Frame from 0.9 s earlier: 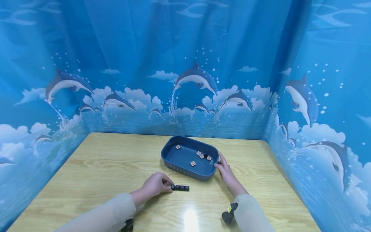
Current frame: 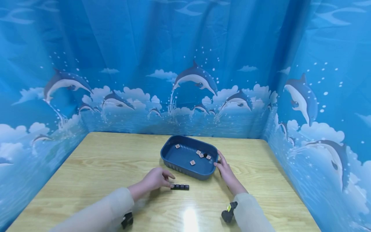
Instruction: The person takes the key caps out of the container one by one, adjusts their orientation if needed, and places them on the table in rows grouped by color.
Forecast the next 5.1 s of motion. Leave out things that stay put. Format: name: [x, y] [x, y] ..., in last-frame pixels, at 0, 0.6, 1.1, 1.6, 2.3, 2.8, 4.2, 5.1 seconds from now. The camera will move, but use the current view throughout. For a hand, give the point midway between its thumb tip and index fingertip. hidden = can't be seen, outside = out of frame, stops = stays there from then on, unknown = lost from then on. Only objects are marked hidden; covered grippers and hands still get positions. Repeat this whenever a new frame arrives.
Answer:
left hand: [174, 184] [182, 174] [192, 167] [198, 157] [203, 151] [209, 155] [203, 163] [202, 161]

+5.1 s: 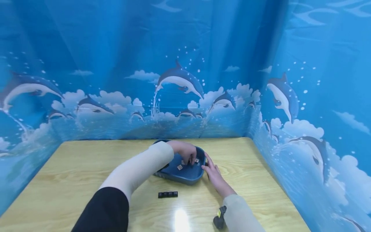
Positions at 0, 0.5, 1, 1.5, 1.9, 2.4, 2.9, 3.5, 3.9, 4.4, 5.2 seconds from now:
black key cap: hidden [185, 158] [182, 163] [179, 173] [169, 173] [161, 180] [154, 190] [155, 195] stops
left hand: [190, 165] [186, 161] [184, 167] [180, 175] [172, 175] [161, 182] [154, 192] [153, 198] [154, 197] [154, 197] [165, 177]

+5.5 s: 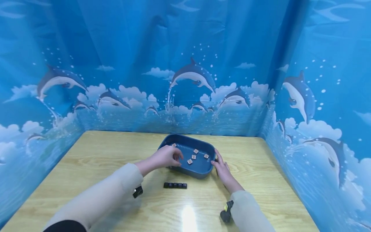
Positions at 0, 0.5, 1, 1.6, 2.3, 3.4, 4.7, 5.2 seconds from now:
pale pink key cap: [190, 162] [190, 162] [190, 162] [190, 162] [192, 161] [193, 159] [186, 178] [186, 189]
left hand: [182, 164] [189, 162] [192, 163] [190, 165] [189, 165] [195, 162] [187, 180] [187, 192]

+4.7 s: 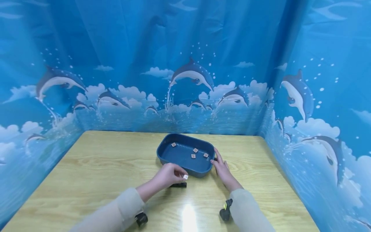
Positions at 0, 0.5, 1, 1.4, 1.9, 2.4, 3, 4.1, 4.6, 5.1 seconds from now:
pale pink key cap: [185, 177] [185, 188] [184, 191] stops
left hand: [186, 179] [186, 191] [185, 194] [185, 194] [186, 191] [184, 177] [185, 168] [192, 161] stops

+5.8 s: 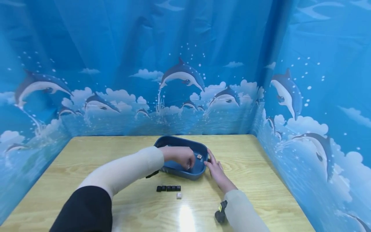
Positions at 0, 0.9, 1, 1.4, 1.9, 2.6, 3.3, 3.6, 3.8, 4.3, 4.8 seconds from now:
pale pink key cap: [188, 166] [186, 167] [185, 169] [182, 173] [175, 182] [173, 192] [174, 195] stops
left hand: [189, 168] [187, 170] [187, 171] [184, 176] [175, 185] [173, 194] [173, 197] [173, 197] [173, 196] [175, 186] [182, 174]

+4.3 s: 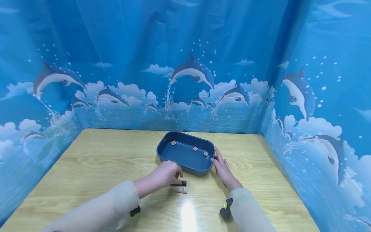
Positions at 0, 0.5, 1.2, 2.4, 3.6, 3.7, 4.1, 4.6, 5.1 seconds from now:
pale pink key cap: [195, 148] [195, 148] hidden [195, 151] [193, 150] [193, 150] [190, 154] [187, 154] [182, 159]
left hand: [181, 181] [189, 170] [194, 159] [196, 156] [194, 152] [193, 152] [190, 155] [189, 156] [183, 161]

